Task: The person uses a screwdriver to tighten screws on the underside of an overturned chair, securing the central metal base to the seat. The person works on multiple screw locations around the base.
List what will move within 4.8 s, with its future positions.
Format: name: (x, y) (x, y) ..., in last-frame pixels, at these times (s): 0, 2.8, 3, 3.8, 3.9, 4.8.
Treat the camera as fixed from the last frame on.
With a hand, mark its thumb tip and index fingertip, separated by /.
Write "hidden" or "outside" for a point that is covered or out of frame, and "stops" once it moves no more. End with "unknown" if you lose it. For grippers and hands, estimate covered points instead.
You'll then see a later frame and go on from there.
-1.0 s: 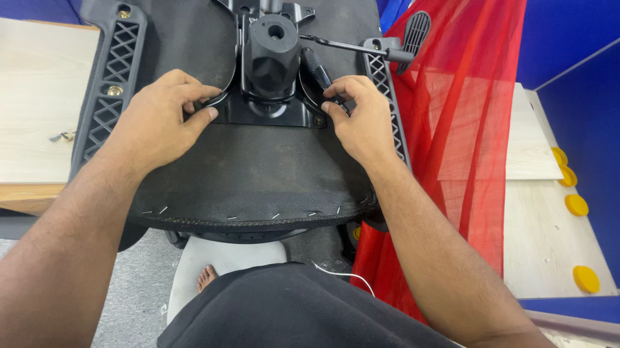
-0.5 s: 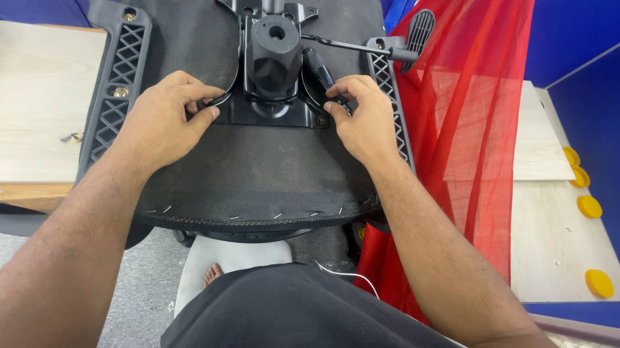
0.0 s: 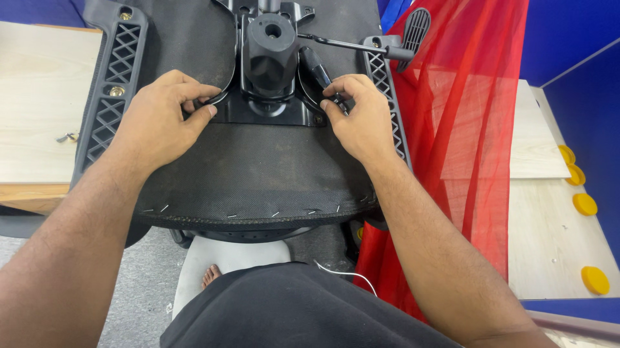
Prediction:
brass screw: hidden hidden hidden (302, 77) (313, 94) (310, 109)
right hand: (324, 107)/(328, 94) (331, 102)/(331, 93) (325, 93)/(330, 77) (311, 75)/(304, 65) (321, 92)/(318, 85) (313, 100)/(312, 99)

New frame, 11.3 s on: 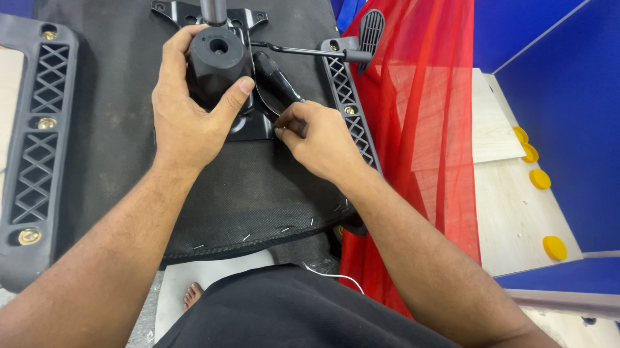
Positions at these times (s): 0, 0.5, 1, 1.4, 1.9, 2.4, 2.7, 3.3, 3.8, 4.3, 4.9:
black-handled screwdriver: (288, 92) (288, 92) (288, 92) (288, 92) (307, 96) (346, 52) (308, 55) (303, 63) (289, 58) (302, 66) (298, 64)
left hand: (249, 83)/(201, 36) (248, 84)/(202, 36) (248, 82)/(200, 38) (249, 88)/(200, 41) (239, 92)/(173, 47) (276, 131)/(272, 123) (276, 134)/(268, 129) (276, 135)/(270, 130) (279, 134)/(271, 130) stops
right hand: (274, 130)/(280, 125) (276, 131)/(284, 127) (273, 129)/(288, 128) (271, 125)/(288, 122) (307, 106)/(317, 65) (332, 51)/(333, 40) (287, 68)/(291, 52) (284, 76)/(284, 53) (272, 80)/(281, 42) (277, 84)/(303, 56) (282, 70)/(353, 6)

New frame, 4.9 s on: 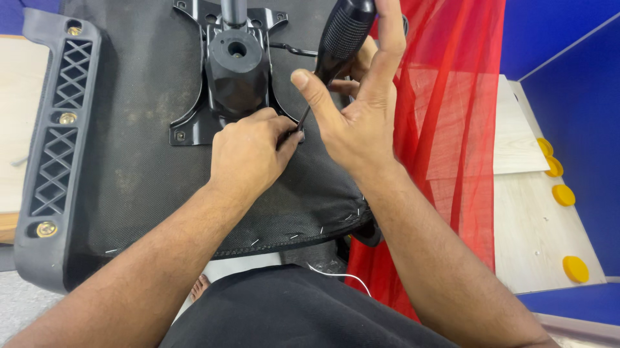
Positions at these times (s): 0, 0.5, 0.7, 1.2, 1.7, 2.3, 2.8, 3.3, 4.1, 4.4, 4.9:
black-handled screwdriver: (327, 68) (325, 61) (324, 63) (333, 57) (323, 57) (331, 49) (315, 58) (325, 51) (330, 49) (330, 50) (324, 51)
right hand: (306, 72)/(385, 10) (318, 52)/outside (323, 48)/(369, 2) (317, 46)/(369, 9) (320, 45)/outside (319, 41)/outside (310, 50)/outside (304, 43)/outside (304, 45)/outside stops

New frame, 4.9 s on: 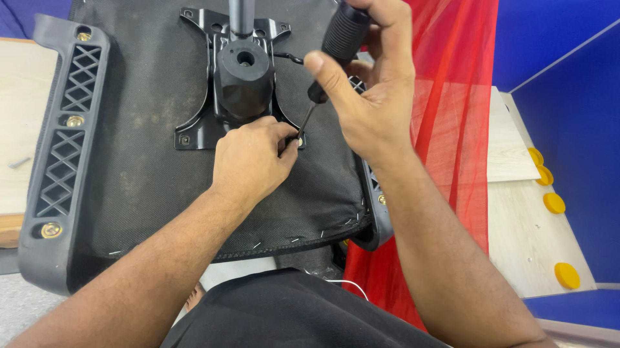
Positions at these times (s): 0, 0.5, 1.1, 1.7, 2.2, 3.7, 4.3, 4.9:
black-handled screwdriver: (332, 62) (321, 67) (323, 64) (318, 60) (320, 62) (316, 66) (331, 59) (338, 60)
left hand: (297, 143)/(294, 136) (296, 142)/(293, 135) (295, 143)/(292, 136) (297, 143)/(293, 136) (297, 143)/(294, 136) (316, 126)/(304, 102) (347, 76)/(339, 101) (343, 97)/(333, 93)
right hand: (315, 53)/(354, 5) (315, 60)/(354, 8) (302, 57)/outside (308, 66)/outside (308, 71)/(351, 2) (301, 55)/(336, 7) (322, 39)/(348, 1) outside/(327, 26)

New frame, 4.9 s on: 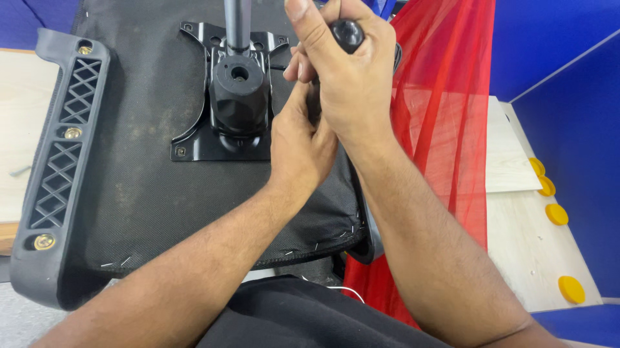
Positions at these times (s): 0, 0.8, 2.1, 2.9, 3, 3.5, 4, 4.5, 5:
black-handled screwdriver: (327, 72) (322, 80) (323, 79) (318, 83) (324, 83) (343, 108) (332, 129) (258, 167) (234, 176)
brass screw: hidden hidden (297, 148) (296, 154) (294, 155) (292, 162) (292, 162) hidden hidden
left hand: (336, 108)/(327, 104) (329, 108)/(327, 116) (299, 156)/(291, 150) (296, 159)/(292, 149) (296, 160)/(292, 150) (121, 118)/(115, 110) (87, 140)/(86, 135) (42, 212)/(31, 205) (64, 214)/(56, 211)
right hand: (300, 3)/(313, 40) (293, 8)/(306, 61) outside/(319, 55) outside/(318, 46) outside/(323, 46) (384, 19)/(364, 67) (397, 43)/(378, 66) (254, 90)/(258, 73) (215, 104)/(223, 90)

